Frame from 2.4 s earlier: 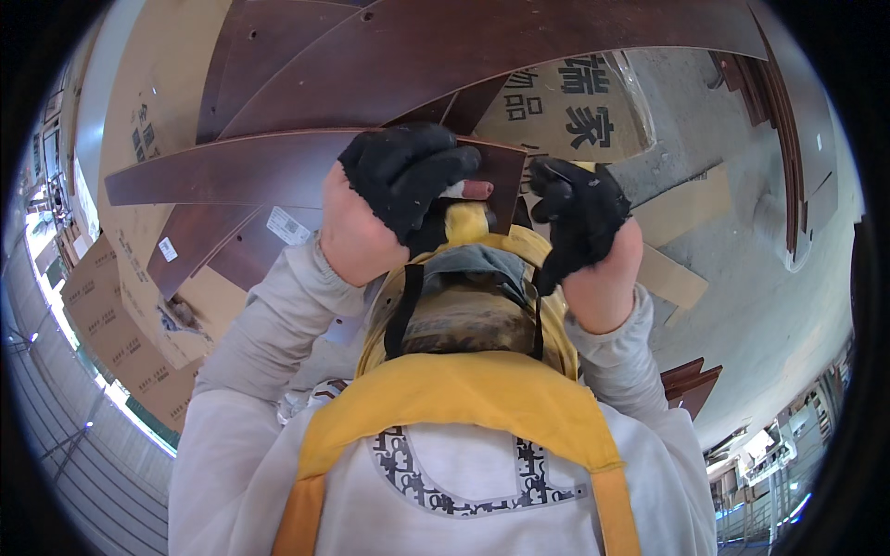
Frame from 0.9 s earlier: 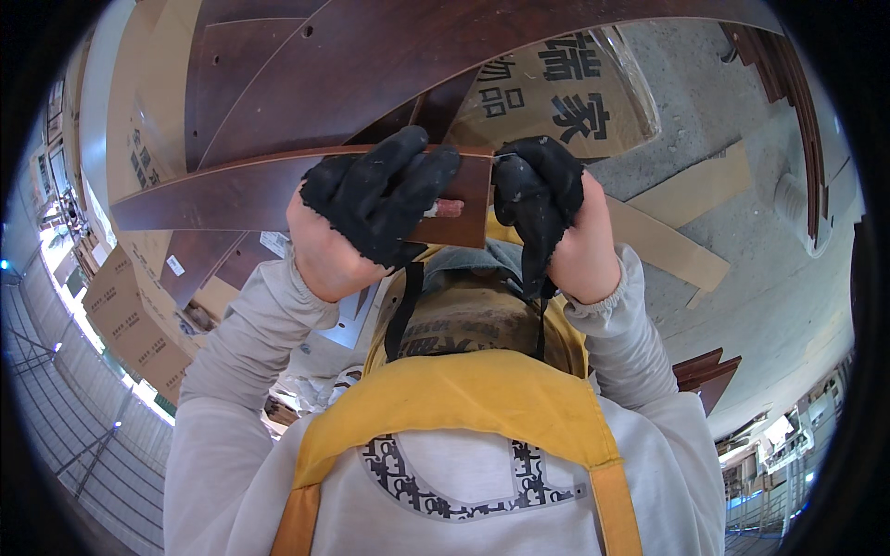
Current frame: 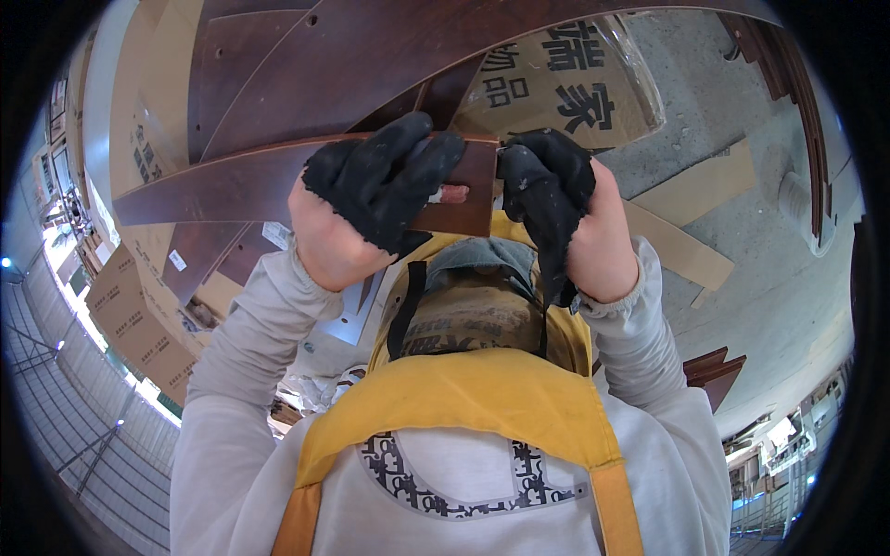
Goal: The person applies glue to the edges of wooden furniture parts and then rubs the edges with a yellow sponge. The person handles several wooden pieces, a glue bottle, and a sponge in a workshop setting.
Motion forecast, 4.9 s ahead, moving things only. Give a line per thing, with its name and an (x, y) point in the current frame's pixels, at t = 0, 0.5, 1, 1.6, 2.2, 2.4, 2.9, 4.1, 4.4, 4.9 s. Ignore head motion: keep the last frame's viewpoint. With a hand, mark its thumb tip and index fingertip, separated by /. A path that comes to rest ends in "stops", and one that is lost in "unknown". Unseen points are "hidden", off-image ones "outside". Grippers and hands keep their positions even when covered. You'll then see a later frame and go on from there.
red wax repair crayon: (449, 193) (443, 196) (430, 200) (423, 204) (423, 201) (423, 200) (428, 198) (428, 194) (432, 194) (439, 194)
flat steel scraper blade: (502, 150) (504, 150) (488, 152) (515, 284) (534, 295) (533, 296) (543, 300) (529, 292) stops
left hand: (415, 207)/(443, 146) (420, 215)/(442, 155) (419, 215)/(434, 153) (407, 218)/(425, 153) (410, 215)/(429, 149) (408, 218)/(427, 153) (409, 213)/(433, 150) (417, 213)/(434, 148) stops
right hand: (517, 173)/(508, 166) (519, 161)/(510, 164) (497, 171)/(490, 164) (499, 166)/(488, 150) (510, 168)/(496, 148) (511, 169)/(498, 147) (504, 166)/(498, 147) (502, 162)/(493, 137) stops

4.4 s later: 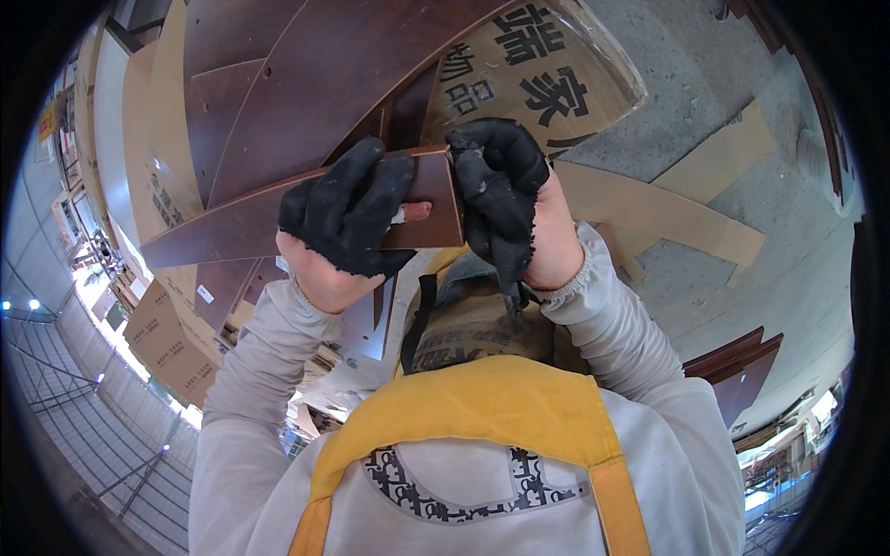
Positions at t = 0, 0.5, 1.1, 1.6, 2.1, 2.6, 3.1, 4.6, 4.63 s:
flat steel scraper blade: (512, 299) (516, 299) (518, 299) (522, 295) (528, 297) (475, 161) hidden (445, 162) (445, 162)
right hand: (469, 170)/(460, 143) (471, 171)/(462, 143) (483, 175)/(465, 151) (478, 162)/(463, 141) (476, 186)/(467, 158) (490, 185)/(490, 157) (510, 148)/(502, 123) (507, 190)/(476, 147) (506, 188)/(475, 145)

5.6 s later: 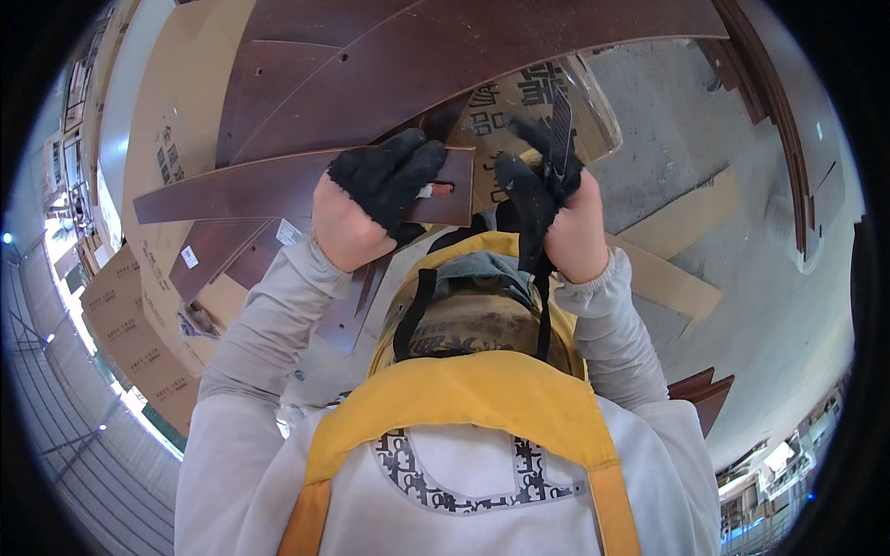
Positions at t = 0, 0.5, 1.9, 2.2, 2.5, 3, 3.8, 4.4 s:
long red-brown wooden slat: (285, 186) (278, 168) (159, 213) hidden hidden hidden hidden hidden
red wax repair crayon: (437, 189) (440, 169) hidden hidden hidden hidden hidden hidden
flat steel scraper blade: (560, 132) (549, 56) (192, 241) (138, 303) (150, 360) (232, 434) (321, 487) (330, 484)
left hand: (421, 209)/(435, 157) (419, 186)/(425, 142) (310, 391)/(308, 387) (347, 380)/(351, 382) (358, 376)/(366, 377) (293, 420)/(295, 418) (360, 452)/(364, 452) (386, 455)/(387, 452)
right hand: (509, 181)/(511, 139) (530, 109)/(515, 102) (205, 246)/(203, 239) (155, 309)/(146, 303) (158, 358)/(157, 359) (209, 389)/(210, 387) (319, 481)/(324, 484) (332, 480)/(336, 480)

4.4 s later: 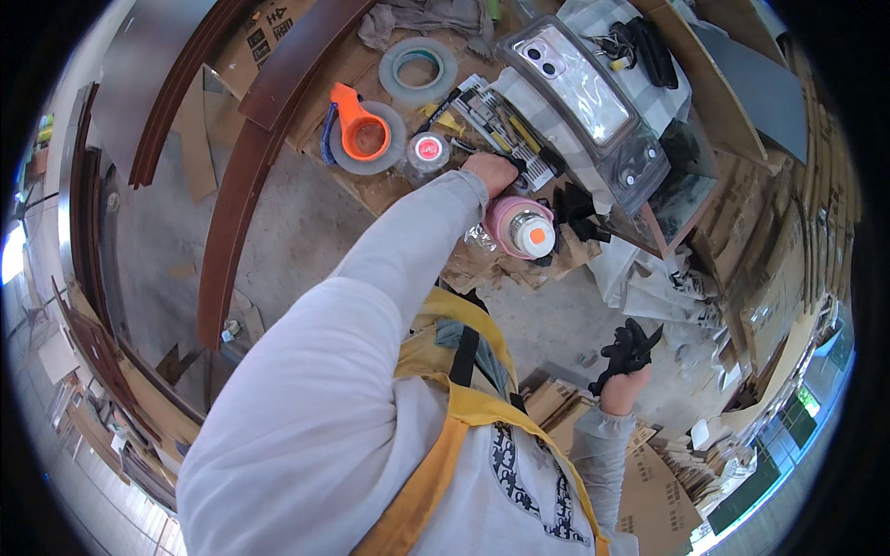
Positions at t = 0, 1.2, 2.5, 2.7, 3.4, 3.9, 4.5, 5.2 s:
red wax repair crayon: hidden hidden (232, 329) (262, 354) (234, 330) hidden hidden hidden
flat steel scraper blade: (645, 345) (642, 322) (266, 314) (284, 314) (297, 333) (370, 384) (665, 431) (781, 319)
small white glue bottle: hidden (534, 180) (258, 302) (276, 299) (285, 307) (354, 379) (685, 417) (789, 308)
long plain red-brown plank: (239, 195) (239, 195) (267, 223) (290, 253) (254, 235) (234, 180) stops
left hand: (502, 179)/(503, 177) (498, 189)/(495, 183) (236, 331)/(233, 322) (263, 355)/(260, 344) (230, 339)/(237, 331) (239, 335)/(244, 323) (588, 339)/(594, 328) (796, 208)/(794, 204)
right hand: (620, 340)/(627, 321) (616, 326)/(619, 306) (263, 317)/(261, 301) (279, 314)/(281, 298) (281, 317)/(285, 297) (347, 396)/(346, 369) (681, 418)/(684, 406) (786, 307)/(784, 299)

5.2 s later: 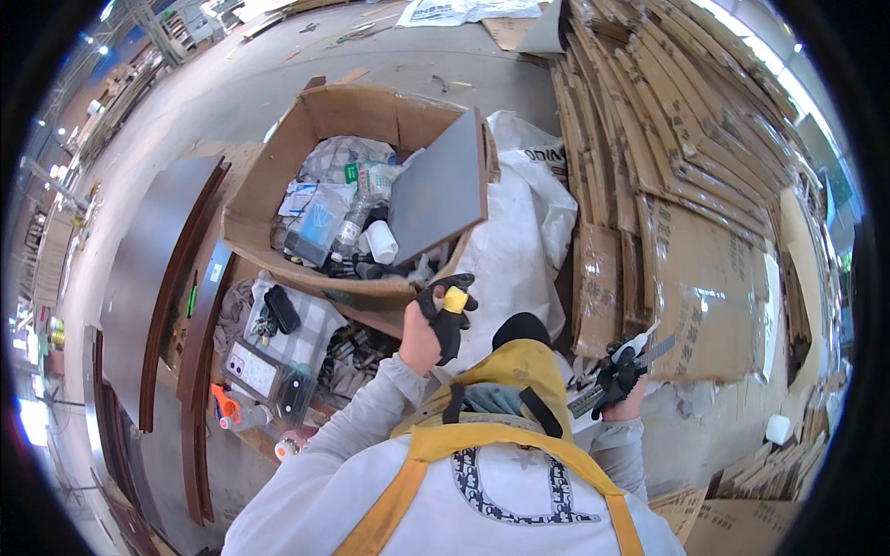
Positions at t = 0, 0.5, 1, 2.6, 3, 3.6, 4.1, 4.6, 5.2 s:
red wax repair crayon: hidden hidden hidden hidden hidden hidden (342, 92) (367, 85) (329, 99)
flat steel scraper blade: (629, 368) (621, 167) (609, 95) hidden hidden (305, 19) (315, 63) (316, 79) (303, 73)
small white glue bottle: (633, 346) (611, 150) (598, 85) hidden hidden (290, 13) (310, 69) (313, 85) (299, 79)
red-brown plank with three drilled holes: (225, 448) (225, 448) (225, 448) (225, 448) (225, 448) (225, 448) (225, 448) (225, 448) (301, 110)
left hand: (449, 294)/(464, 283) (485, 147)/(486, 126) (532, 76)/(531, 59) (231, 94)/(224, 108) (221, 117)/(218, 130) (331, 83)/(334, 84) (341, 91)/(340, 91) (364, 85)/(362, 89) (328, 100)/(326, 97)
right hand: (621, 353)/(622, 342) (610, 153)/(607, 149) (602, 88)/(595, 90) outside outside (296, 14)/(290, 19) (313, 67)/(313, 73) (316, 83)/(315, 87) (304, 77)/(302, 82)

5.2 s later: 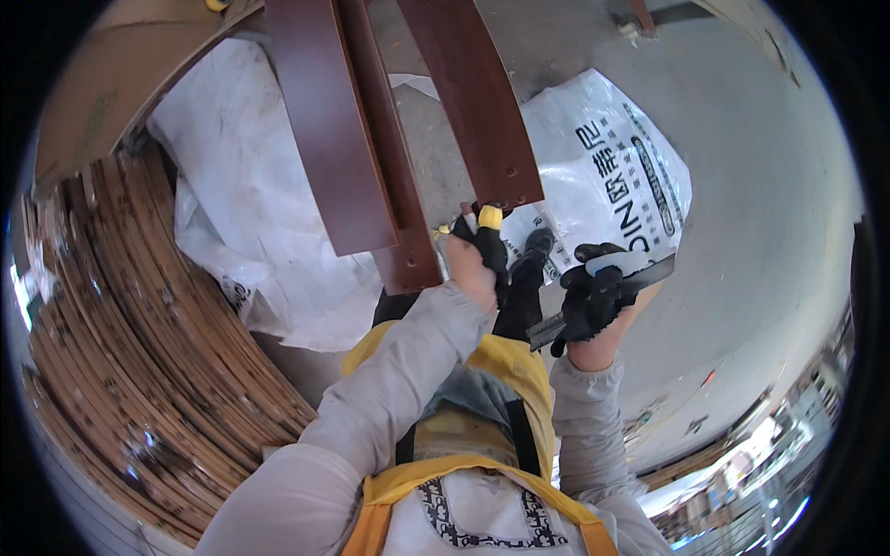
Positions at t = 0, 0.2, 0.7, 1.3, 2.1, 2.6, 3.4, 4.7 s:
red wax repair crayon: (469, 217) (458, 230) (474, 243) (482, 234) (464, 217) (457, 209) (496, 206) (476, 183)
flat steel scraper blade: (612, 295) (632, 269) (617, 241) (598, 204) (596, 170) (587, 186) (586, 208) (595, 198)
small white glue bottle: (620, 263) (617, 248) (605, 215) (584, 183) (577, 165) (568, 172) (548, 203) (569, 192)
left hand: (470, 214)/(488, 224) (466, 220)/(481, 232) (492, 235)/(502, 236) (516, 234)/(509, 218) (494, 208)/(478, 202) (459, 209)/(459, 171) (501, 218)/(493, 199) (486, 181)/(473, 178)
right hand: (600, 275)/(601, 252) (603, 261)/(603, 238) (593, 230)/(587, 210) (592, 189)/(570, 171) (589, 178)/(556, 156) (581, 189)/(550, 162) (554, 220)/(540, 190) (574, 203)/(560, 181)

